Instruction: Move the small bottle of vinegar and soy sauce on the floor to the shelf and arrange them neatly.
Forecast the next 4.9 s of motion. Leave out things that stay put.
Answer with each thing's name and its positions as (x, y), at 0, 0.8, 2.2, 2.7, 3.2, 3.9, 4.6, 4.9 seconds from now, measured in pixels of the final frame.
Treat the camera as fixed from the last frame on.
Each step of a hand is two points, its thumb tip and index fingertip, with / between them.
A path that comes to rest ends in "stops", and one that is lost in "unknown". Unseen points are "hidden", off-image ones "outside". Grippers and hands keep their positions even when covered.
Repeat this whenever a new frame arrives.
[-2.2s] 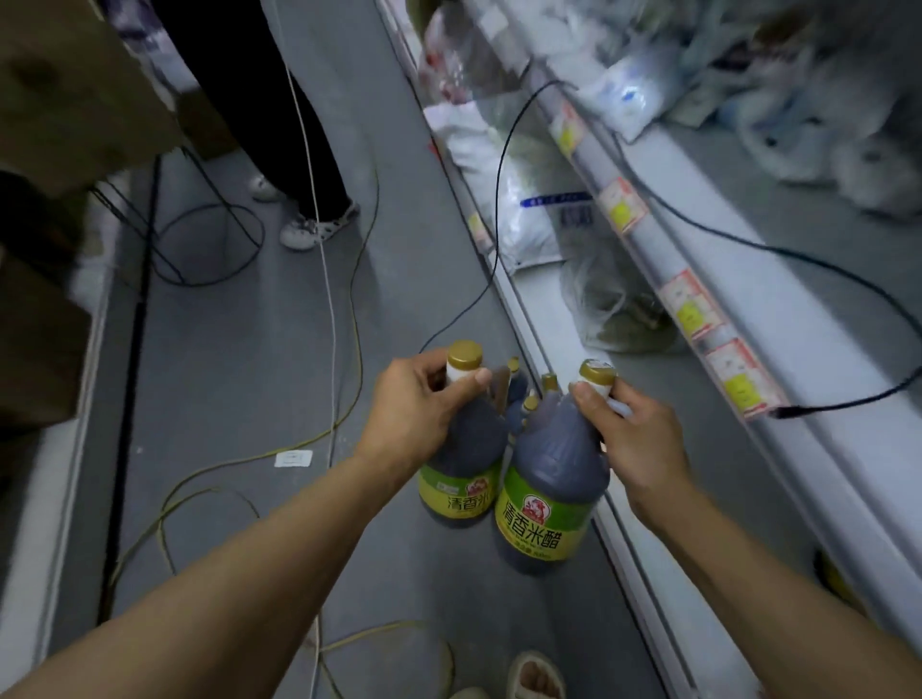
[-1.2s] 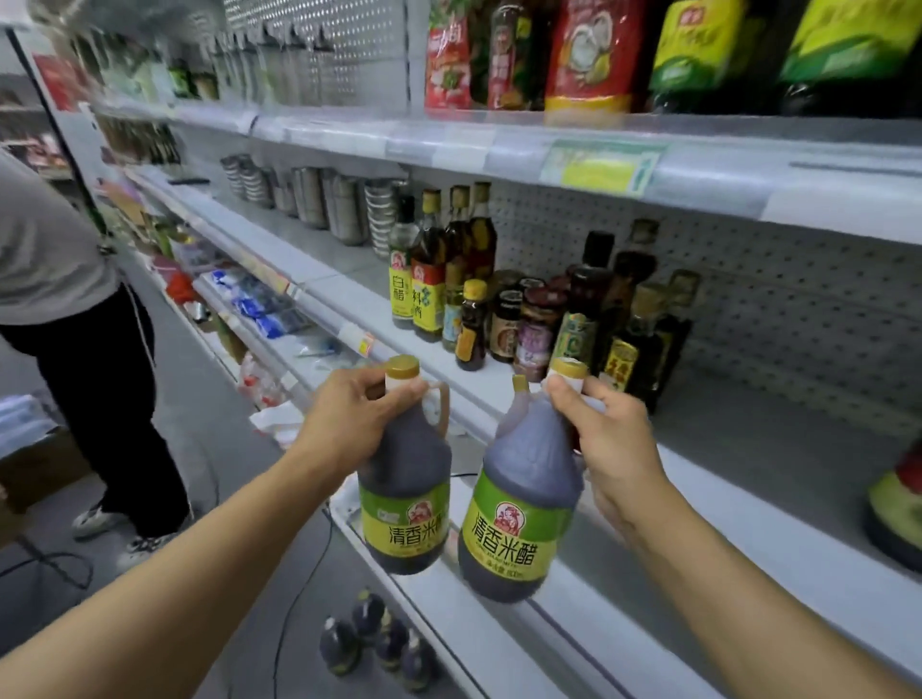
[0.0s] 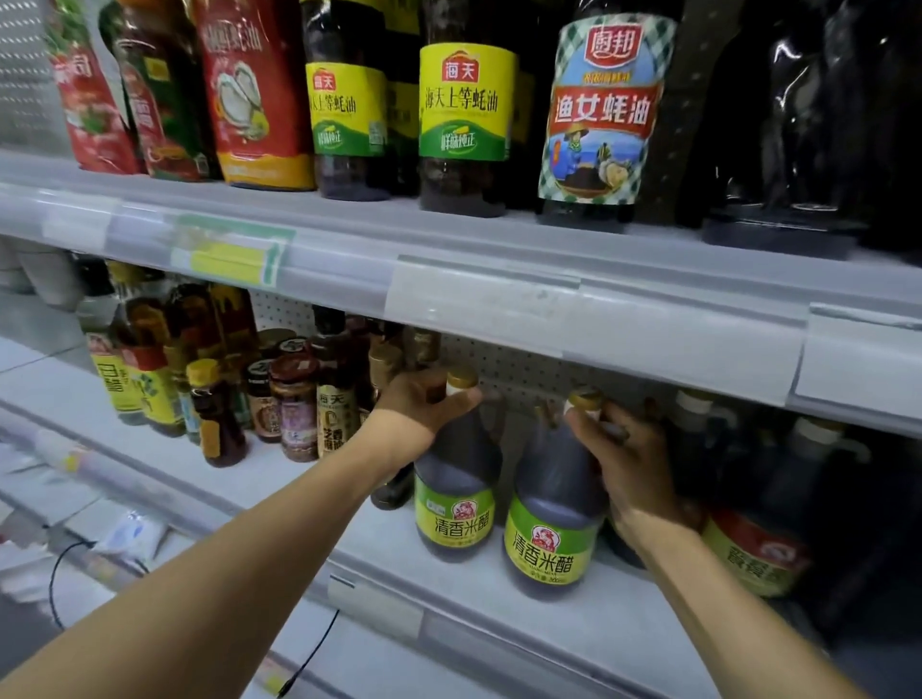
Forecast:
green-label vinegar bottle: (457, 476) (449, 463) hidden hidden (477, 432) (463, 433) hidden hidden
green-label vinegar bottle: (556, 500) (537, 501) (556, 453) (557, 454) (552, 452) (541, 453) hidden hidden
left hand: (474, 391)/(475, 389) (479, 528)/(441, 435) unknown
right hand: (564, 411)/(555, 409) (490, 560)/(594, 526) (523, 503)/(601, 479) (525, 499)/(604, 475) (514, 530)/(540, 542) (359, 597)/(398, 514) outside outside

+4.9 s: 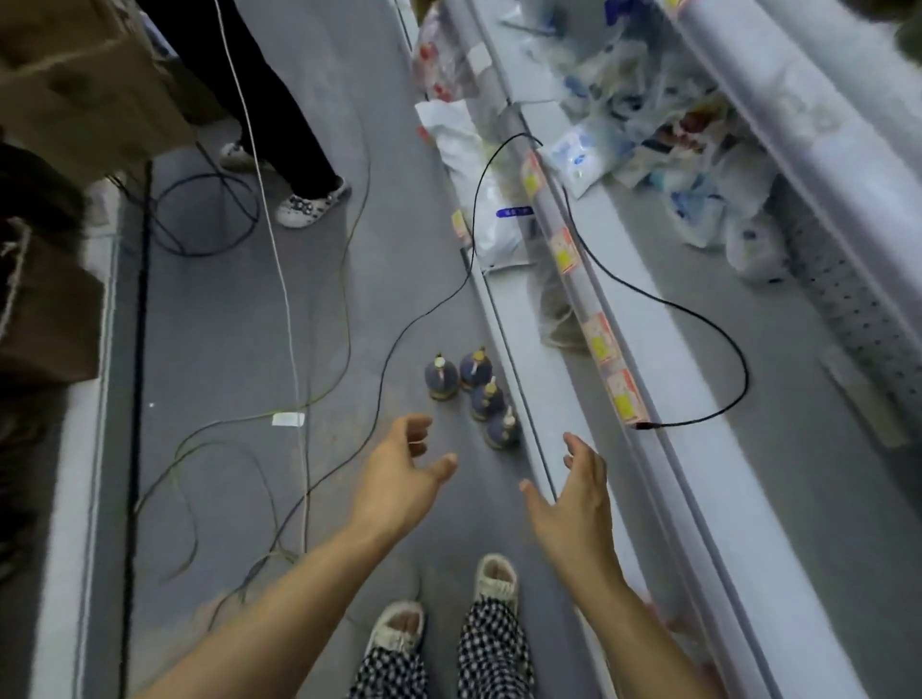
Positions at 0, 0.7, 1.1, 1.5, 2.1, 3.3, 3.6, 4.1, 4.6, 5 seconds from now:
red-label soy sauce bottle: (487, 399) (487, 399) (487, 399) (491, 407) (445, 438) (444, 440) (440, 441) (432, 416) (442, 439) outside
green-label vinegar bottle: (503, 428) (503, 428) (503, 428) (497, 430) (483, 447) (482, 443) (487, 443) (494, 423) (559, 431) (743, 573)
left hand: (452, 448)/(428, 414) (487, 441)/(464, 413) (491, 403)/(481, 379) (494, 392)/(489, 386) (440, 412)/(440, 404) (449, 417)/(445, 416) (443, 416)/(438, 414) (444, 380)/(435, 377) (476, 343)/(469, 341) (595, 371)/(581, 362)
right hand: (524, 478)/(564, 429) (513, 434)/(522, 406) (507, 430)/(499, 410) (499, 432)/(501, 417) (480, 426)/(493, 423) (493, 407)/(496, 412) (502, 405)/(503, 409) (514, 372)/(516, 379) (597, 346)/(595, 353) (831, 419)/(824, 444)

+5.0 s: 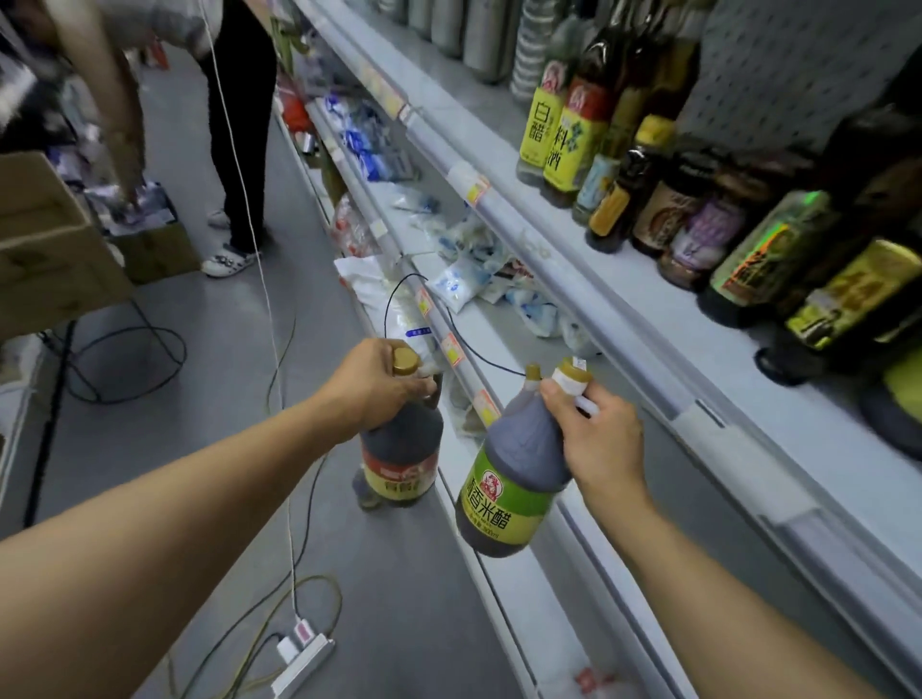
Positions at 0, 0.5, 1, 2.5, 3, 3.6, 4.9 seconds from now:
red-label soy sauce bottle: (402, 437) (580, 494) outside (877, 287) (843, 279) (855, 282) outside
green-label vinegar bottle: (519, 466) outside outside outside outside outside outside
left hand: (437, 381)/(431, 379) (667, 358)/(614, 359) outside outside outside outside/(910, 211) unknown
right hand: (545, 378)/(547, 392) outside outside (886, 446)/outside (847, 419)/outside (877, 458)/outside outside

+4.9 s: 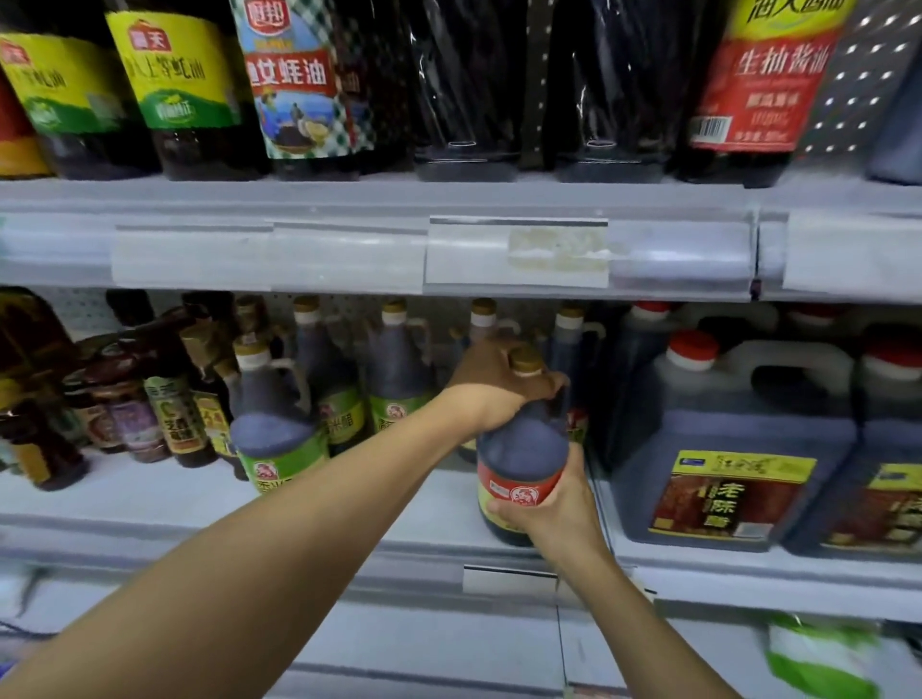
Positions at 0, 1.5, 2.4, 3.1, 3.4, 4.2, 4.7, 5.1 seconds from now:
red-label soy sauce bottle: (521, 458) (580, 449) (569, 442) (576, 455) stops
left hand: (562, 376)/(542, 379) (600, 516)/(553, 443) (588, 512)/(542, 446) (398, 565)/(378, 526) (231, 622)/(222, 587) outside outside outside
right hand: (479, 520)/(519, 447) (628, 546)/(643, 509) (601, 549)/(614, 510) (414, 602)/(427, 553) (255, 644)/(273, 584) outside outside outside

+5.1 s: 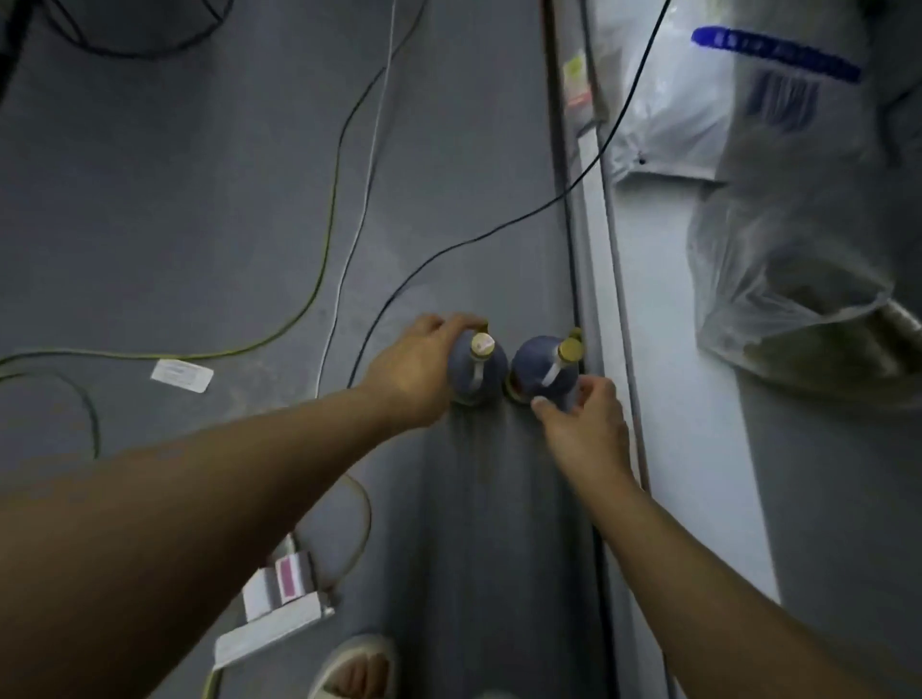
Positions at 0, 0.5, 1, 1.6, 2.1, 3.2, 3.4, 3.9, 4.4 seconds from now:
green-label vinegar bottle: (475, 366) (477, 376) (449, 398) (461, 380) (433, 430) hidden hidden hidden hidden
red-label soy sauce bottle: (545, 369) (541, 378) (504, 465) (520, 453) (545, 502) hidden hidden hidden hidden
left hand: (454, 377)/(478, 314) (478, 368)/(489, 345) (466, 380)/(465, 366) (477, 329)/(482, 331) (481, 351)/(480, 345) unknown
right hand: (535, 393)/(574, 370) (559, 378)/(567, 377) (536, 433)/(540, 450) (563, 385)/(547, 399) (595, 427)/(579, 465) unknown

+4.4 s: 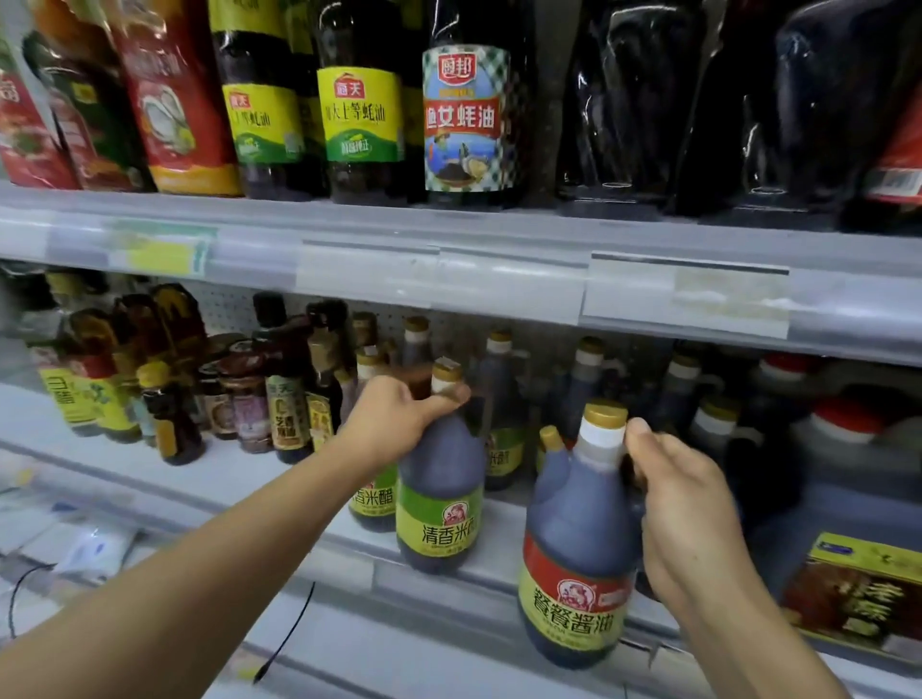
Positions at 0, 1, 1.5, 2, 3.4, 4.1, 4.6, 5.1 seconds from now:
red-label soy sauce bottle: (716, 440) (716, 440) (716, 440) (716, 440) (716, 440) (716, 440) (706, 536) (691, 535)
green-label vinegar bottle: (441, 478) (466, 463) (470, 463) stops
red-label soy sauce bottle: (582, 545) (572, 494) (561, 486) (567, 491) stops
left hand: (470, 387)/(442, 423) (492, 392)/(497, 384) (478, 434)/(462, 370) (491, 540)/(449, 468) (491, 540)/(459, 480) (495, 521)/(444, 452) (483, 548)/(422, 481) (449, 560)/(395, 494)
right hand: (630, 413)/(600, 452) (632, 395)/(614, 402) (611, 405)/(604, 404) (523, 562)/(598, 513) (525, 543)/(596, 512) (682, 438)/(755, 399) (687, 392)/(717, 398) (677, 403)/(714, 399)

